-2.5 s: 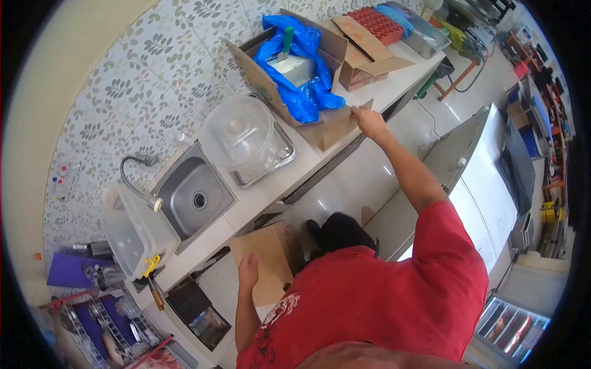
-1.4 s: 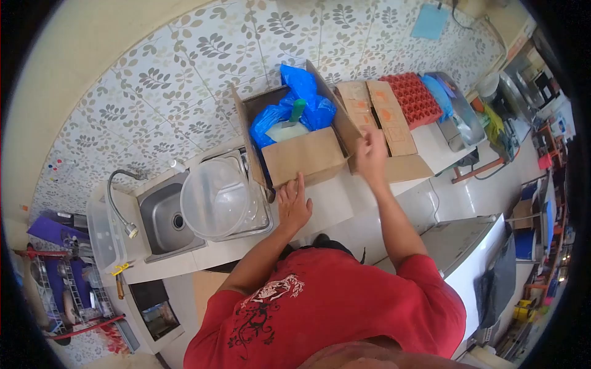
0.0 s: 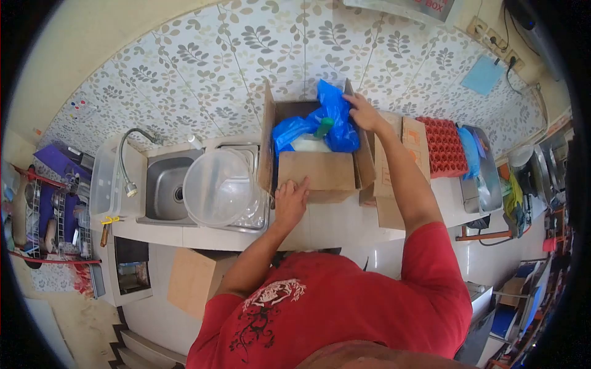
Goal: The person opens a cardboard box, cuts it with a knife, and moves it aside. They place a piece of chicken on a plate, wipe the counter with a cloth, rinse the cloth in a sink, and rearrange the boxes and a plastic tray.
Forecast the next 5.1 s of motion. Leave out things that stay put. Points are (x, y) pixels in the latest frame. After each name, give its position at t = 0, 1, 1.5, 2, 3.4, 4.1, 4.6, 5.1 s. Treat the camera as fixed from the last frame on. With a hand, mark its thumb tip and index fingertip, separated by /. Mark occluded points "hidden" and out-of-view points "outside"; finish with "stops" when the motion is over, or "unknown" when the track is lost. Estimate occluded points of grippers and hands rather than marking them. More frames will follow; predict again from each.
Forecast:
cardboard box with green print and blue liner: (316, 150) (306, 156) (312, 151) (312, 155) (313, 166) (315, 154) stops
left hand: (306, 194)/(308, 178) (295, 197)/(271, 190) (297, 194)/(270, 182) (295, 199)/(265, 182) (283, 208)/(256, 201) (299, 206)/(285, 192) (297, 205)/(290, 193) (301, 182)/(290, 168)
right hand: (352, 109)/(347, 92) (327, 133)/(325, 115) (306, 125)/(309, 127) (341, 140)/(342, 114) (349, 179)/(359, 162) (351, 177)/(354, 162) (344, 177)/(359, 163) (345, 163)/(359, 154)

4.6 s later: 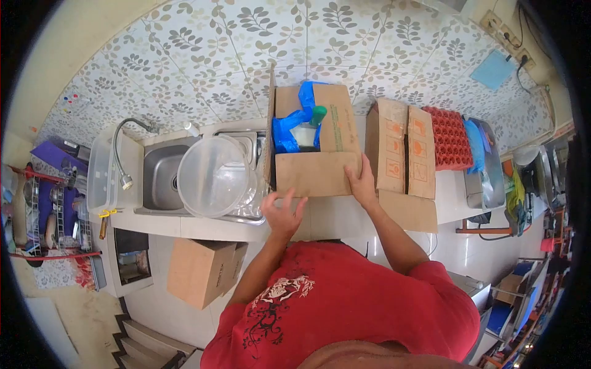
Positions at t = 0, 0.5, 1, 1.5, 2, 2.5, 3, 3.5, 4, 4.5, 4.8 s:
green-handled knife: (316, 120) (316, 120) (316, 120) (321, 118) (322, 99) (357, 62) (307, 65) (300, 65) (301, 72) (300, 83) (302, 76)
left hand: (297, 198)/(290, 186) (302, 174)/(291, 158) (310, 181)/(293, 157) (315, 194)/(303, 162) (312, 191)/(298, 158) (311, 187)/(309, 164) (310, 187)/(311, 166) (311, 189)/(312, 168) (310, 189)/(311, 167) (315, 43)/(304, 16) (358, 29)/(343, 30)
right hand: (347, 168)/(363, 154) (349, 154)/(364, 145) (352, 153)/(364, 144) (317, 119)/(320, 110) (311, 79)/(320, 91) (368, 25)/(383, 42) (292, 31)/(304, 36) (280, 36)/(290, 42) (289, 42)/(300, 47) (283, 49)/(289, 51) (290, 46)/(290, 43)

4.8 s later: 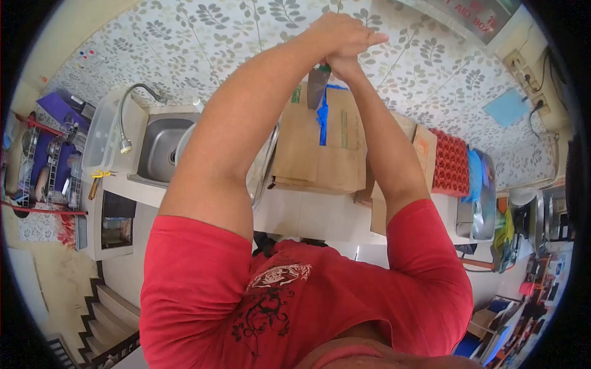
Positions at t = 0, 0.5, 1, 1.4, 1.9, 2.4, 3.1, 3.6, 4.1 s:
green-handled knife: (320, 74) (317, 90) (315, 102) stops
cardboard box with orange print: (417, 159) (417, 159) (417, 159) (417, 159) (417, 159) (427, 191) (407, 216) (401, 225) (414, 231)
left hand: (384, 40)/(369, 38) (352, 83)/(350, 72) (284, 171)/(283, 154) (295, 198)/(299, 182) (311, 218)/(316, 206) (378, 220)/(377, 200) (343, 242)/(349, 223) (352, 235)/(354, 215) (407, 170)/(392, 160)
right hand: (315, 42)/(315, 40) (303, 99)/(300, 90) (355, 151)/(367, 135) (347, 168)/(369, 161) (343, 239)/(347, 224) (427, 208)/(424, 207) (387, 247)/(395, 236) (404, 255)/(406, 246) (425, 266)/(421, 255)

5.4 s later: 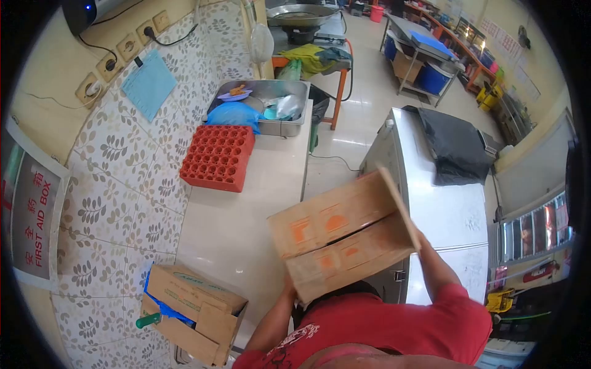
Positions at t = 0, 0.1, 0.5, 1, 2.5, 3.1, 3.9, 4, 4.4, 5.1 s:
cardboard box with orange print: (344, 236) (375, 230) (450, 242) (454, 228) hidden hidden hidden hidden hidden hidden
purple plate with fried chicken: (235, 95) (235, 95) (235, 95) (235, 95) (281, 87) (302, 67) (303, 61) (305, 60) (319, 60) (320, 57)
filled blue plastic bag: (234, 115) (234, 115) (234, 115) (234, 115) (241, 107) (260, 78) (261, 128) (253, 117) stops
left hand: (297, 265)/(302, 258) (315, 245)/(328, 242) (432, 243)/(425, 226) (351, 187)/(350, 185) (233, 103)/(222, 113) (255, 90)/(247, 91) (243, 171)/(234, 174) (233, 165)/(223, 165) (283, 95)/(284, 93) (277, 98)/(278, 98)
right hand: (396, 219)/(387, 212) (429, 227)/(422, 220) (486, 272)/(485, 265) (485, 183)/(488, 175) (300, 81)/(294, 82) (322, 64)/(315, 65) (323, 58)/(316, 58) (326, 57)/(319, 57) (338, 58)/(331, 58) (338, 56)/(332, 56)

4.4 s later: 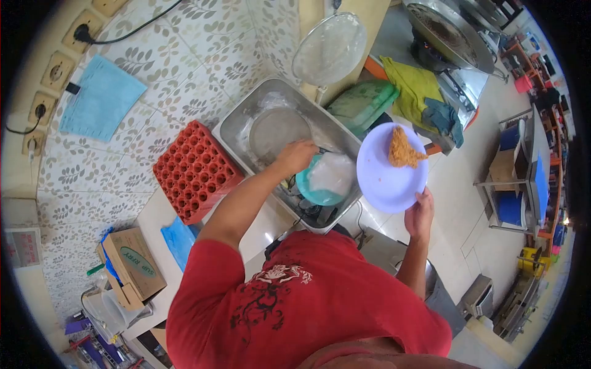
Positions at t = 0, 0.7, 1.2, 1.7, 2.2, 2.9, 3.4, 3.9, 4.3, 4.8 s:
purple plate with fried chicken: (392, 168) (403, 155) (403, 156) (405, 147) (407, 141) (419, 156) (413, 168) (401, 160) (395, 168) (395, 164)
filled blue plastic bag: (180, 240) (180, 240) (180, 240) (180, 240) (180, 240) (180, 240) (188, 247) (190, 249) (164, 249) (259, 123)
metal sieve with black handle: (280, 136) (273, 133) (272, 134) (278, 125) (312, 158) stops
left hand: (310, 156)/(315, 151) (310, 142)/(314, 139) (310, 145)/(311, 144) (309, 132)/(317, 128) (346, 186)/(350, 181) (242, 216)/(234, 204) (179, 254)/(181, 260) (177, 258)/(178, 259) (137, 261)/(134, 251) (236, 173)/(224, 168)
right hand: (417, 193)/(413, 178) (427, 181)/(421, 169) (429, 182)/(423, 170) (429, 172)/(423, 160) (432, 167)/(427, 155) (441, 188)/(439, 173) (434, 201)/(433, 186) (428, 191)/(426, 174) (429, 197)/(424, 181) (429, 190)/(423, 176)

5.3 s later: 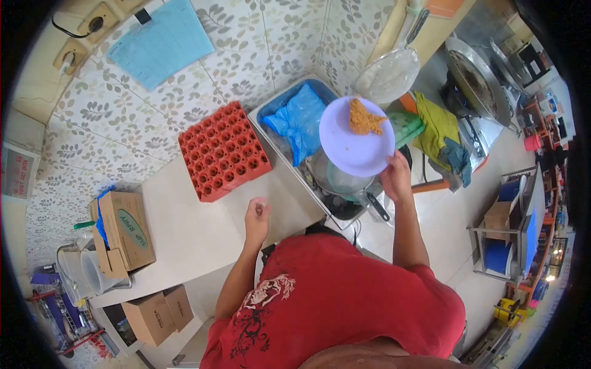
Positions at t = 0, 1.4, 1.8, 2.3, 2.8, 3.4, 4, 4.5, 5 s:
purple plate with fried chicken: (356, 137) (377, 149) (309, 119) (301, 122) stops
metal sieve with black handle: (339, 175) (306, 115) (303, 118) (297, 116) stops
clear plastic bag: (379, 210) (379, 210) (379, 210) (379, 210) (379, 210) (357, 242) (358, 241) (427, 206) (337, 165)
left hand: (272, 207)/(267, 200) (270, 98)/(270, 98) (264, 108)/(261, 105) (325, 199)/(327, 190) (358, 224)/(365, 201) (320, 213)/(323, 202) (320, 210)/(325, 199) (343, 215)/(354, 197) (257, 293)/(254, 284)
right hand: (389, 157)/(382, 147) (409, 166)/(401, 155) (331, 124)/(325, 125) (407, 183)/(403, 179) (381, 264)/(378, 262) (337, 249)/(341, 249) (339, 248)/(339, 248) (402, 223)/(402, 223) (344, 159)/(338, 147)

